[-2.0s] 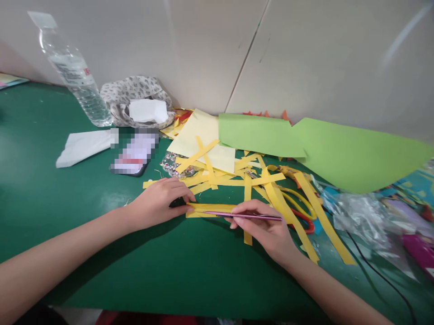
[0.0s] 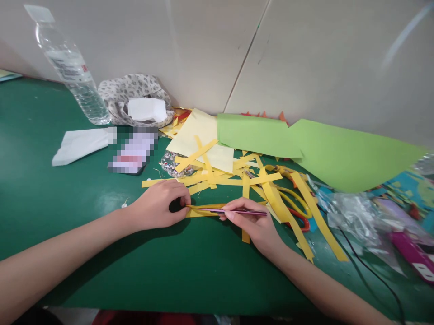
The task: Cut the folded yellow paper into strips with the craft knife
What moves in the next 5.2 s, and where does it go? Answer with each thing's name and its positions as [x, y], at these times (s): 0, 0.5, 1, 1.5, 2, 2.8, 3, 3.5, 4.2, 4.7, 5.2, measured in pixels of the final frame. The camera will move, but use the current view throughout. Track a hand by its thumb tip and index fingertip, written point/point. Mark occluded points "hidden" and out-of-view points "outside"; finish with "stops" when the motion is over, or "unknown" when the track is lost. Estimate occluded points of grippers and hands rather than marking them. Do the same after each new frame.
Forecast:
pink craft knife: [234, 211] [242, 209] [234, 212] [242, 211] [244, 210] [246, 209] [243, 210] [240, 209] [236, 209] [232, 211] [236, 209]
right hand: [226, 212]/[225, 213] [235, 209]/[235, 211] [225, 213]/[224, 214] [233, 210]/[233, 212] [236, 210]/[236, 211] [237, 208]/[237, 210] [235, 210]/[235, 210] [231, 210]/[232, 210] [227, 209]/[227, 210] [224, 213]/[222, 212] [227, 211]/[226, 211]

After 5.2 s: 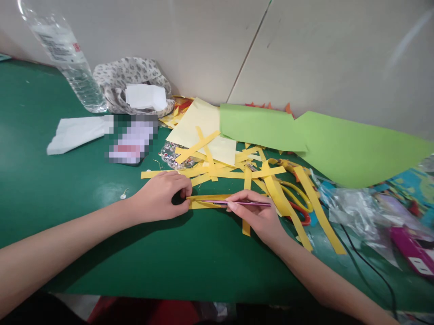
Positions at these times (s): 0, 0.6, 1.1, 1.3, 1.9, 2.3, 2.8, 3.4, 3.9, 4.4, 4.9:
pink craft knife: [238, 202] [252, 198] [258, 198] [250, 200] [258, 197] [264, 196] [260, 196] [257, 196] [265, 193] [256, 196] [266, 191]
right hand: [229, 204]/[228, 204] [242, 197]/[242, 199] [248, 197]/[248, 198] [242, 200]/[241, 199] [250, 196]/[250, 196] [256, 195]/[256, 194] [253, 195]/[253, 195] [249, 195]/[249, 195] [257, 193]/[258, 194] [250, 195]/[249, 195] [262, 190]/[261, 192]

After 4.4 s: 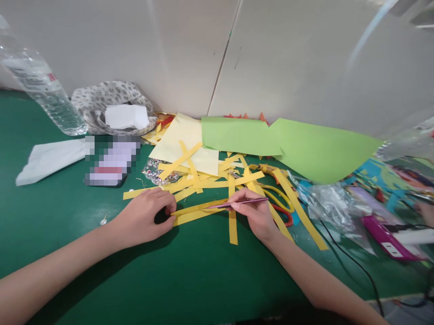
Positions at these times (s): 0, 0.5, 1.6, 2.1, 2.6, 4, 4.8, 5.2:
pink craft knife: [237, 203] [246, 197] [232, 204] [229, 206] [237, 202] [250, 199] [232, 207] [245, 200]
folded yellow paper strip: [189, 214] [190, 213] [186, 214] [182, 216] [184, 215] [183, 213] [184, 215] [177, 214]
left hand: [170, 213]/[168, 215] [169, 214]/[167, 215] [164, 212]/[165, 204] [174, 210]/[173, 214] [175, 211]/[172, 216] [171, 209]/[168, 216] [176, 208]/[177, 212] [173, 208]/[174, 212]
right hand: [231, 203]/[231, 204] [243, 197]/[242, 198] [224, 205]/[224, 205] [221, 208]/[220, 207] [231, 203]/[233, 204] [245, 199]/[245, 200] [223, 207]/[223, 209] [238, 201]/[239, 201]

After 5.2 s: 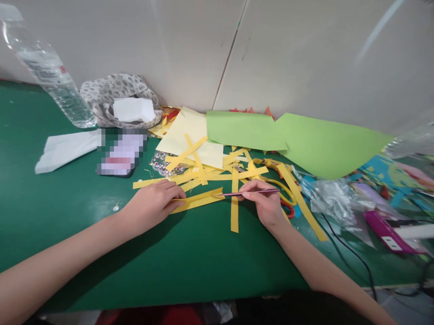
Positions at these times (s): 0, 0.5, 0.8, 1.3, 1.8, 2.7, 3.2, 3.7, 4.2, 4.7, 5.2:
pink craft knife: [249, 192] [238, 198] [235, 198] [235, 198] [233, 200] [244, 195] [250, 194] [249, 196] [240, 197] [255, 192] [234, 198]
right hand: [242, 193]/[243, 193] [231, 199]/[230, 199] [228, 199]/[228, 200] [228, 200]/[227, 200] [226, 202]/[225, 202] [235, 196]/[235, 196] [246, 193]/[245, 195] [243, 197]/[242, 196] [231, 198]/[230, 197] [249, 192]/[248, 193] [227, 201]/[226, 200]

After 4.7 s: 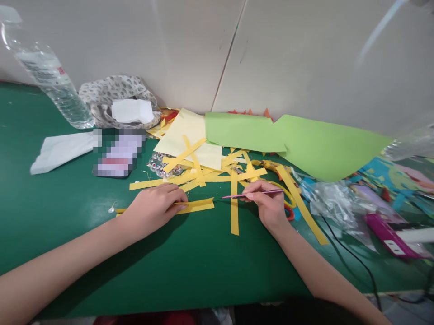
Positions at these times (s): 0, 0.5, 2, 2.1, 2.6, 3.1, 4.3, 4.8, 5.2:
pink craft knife: [253, 194] [232, 200] [249, 190] [248, 183] [232, 192] [235, 194] [252, 176] [242, 187] [261, 178]
folded yellow paper strip: [188, 207] [187, 206] [185, 207] [185, 205] [190, 194] [203, 208] [198, 223] [204, 217] [221, 204]
cut yellow paper strip: hidden hidden hidden hidden hidden [215, 194] [223, 182] [236, 198] [236, 198]
left hand: [182, 201]/[182, 205] [181, 201]/[182, 205] [183, 202]/[181, 205] [183, 200]/[181, 203] [197, 177]/[193, 173] [197, 194]/[192, 186] [200, 232]/[206, 198] [199, 226]/[203, 220] [207, 202]/[204, 212]
right hand: [248, 194]/[247, 195] [224, 203]/[223, 202] [245, 187]/[239, 185] [248, 180]/[236, 175] [205, 203]/[227, 202] [208, 194]/[230, 204] [229, 186]/[244, 188] [223, 203]/[232, 209] [238, 189]/[251, 198]

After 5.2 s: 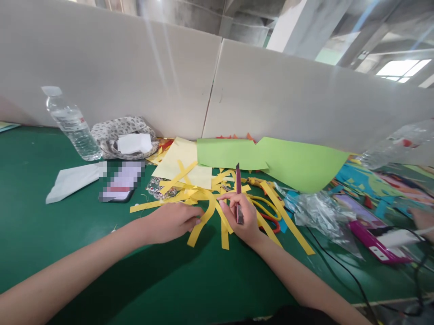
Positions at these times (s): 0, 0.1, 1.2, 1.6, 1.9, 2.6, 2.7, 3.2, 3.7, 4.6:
pink craft knife: [239, 193] [241, 192] [219, 205] [219, 199] [223, 194] [228, 196] [227, 194] [221, 206] [227, 187] [221, 205]
folded yellow paper strip: [205, 217] [205, 212] [190, 205] stops
pale yellow paper sheet: [183, 162] [183, 162] [184, 162] [179, 136] [179, 141] [164, 87] [183, 134] [204, 183] [182, 222] [197, 184]
left hand: [196, 218]/[194, 227] [198, 211]/[196, 220] [165, 165]/[158, 160] [160, 136]/[164, 134] [143, 139]/[154, 139] [127, 143]/[118, 126] [142, 172]/[136, 159] [149, 185]/[154, 180] [159, 203]/[146, 168] [159, 201]/[165, 207]
right hand: [222, 204]/[232, 211] [224, 202]/[234, 210] [207, 226]/[211, 219] [207, 216]/[206, 206] [214, 205]/[211, 198] [237, 194]/[228, 176] [229, 194]/[238, 171] [232, 193]/[230, 192] [222, 211]/[216, 205] [221, 198]/[222, 203]

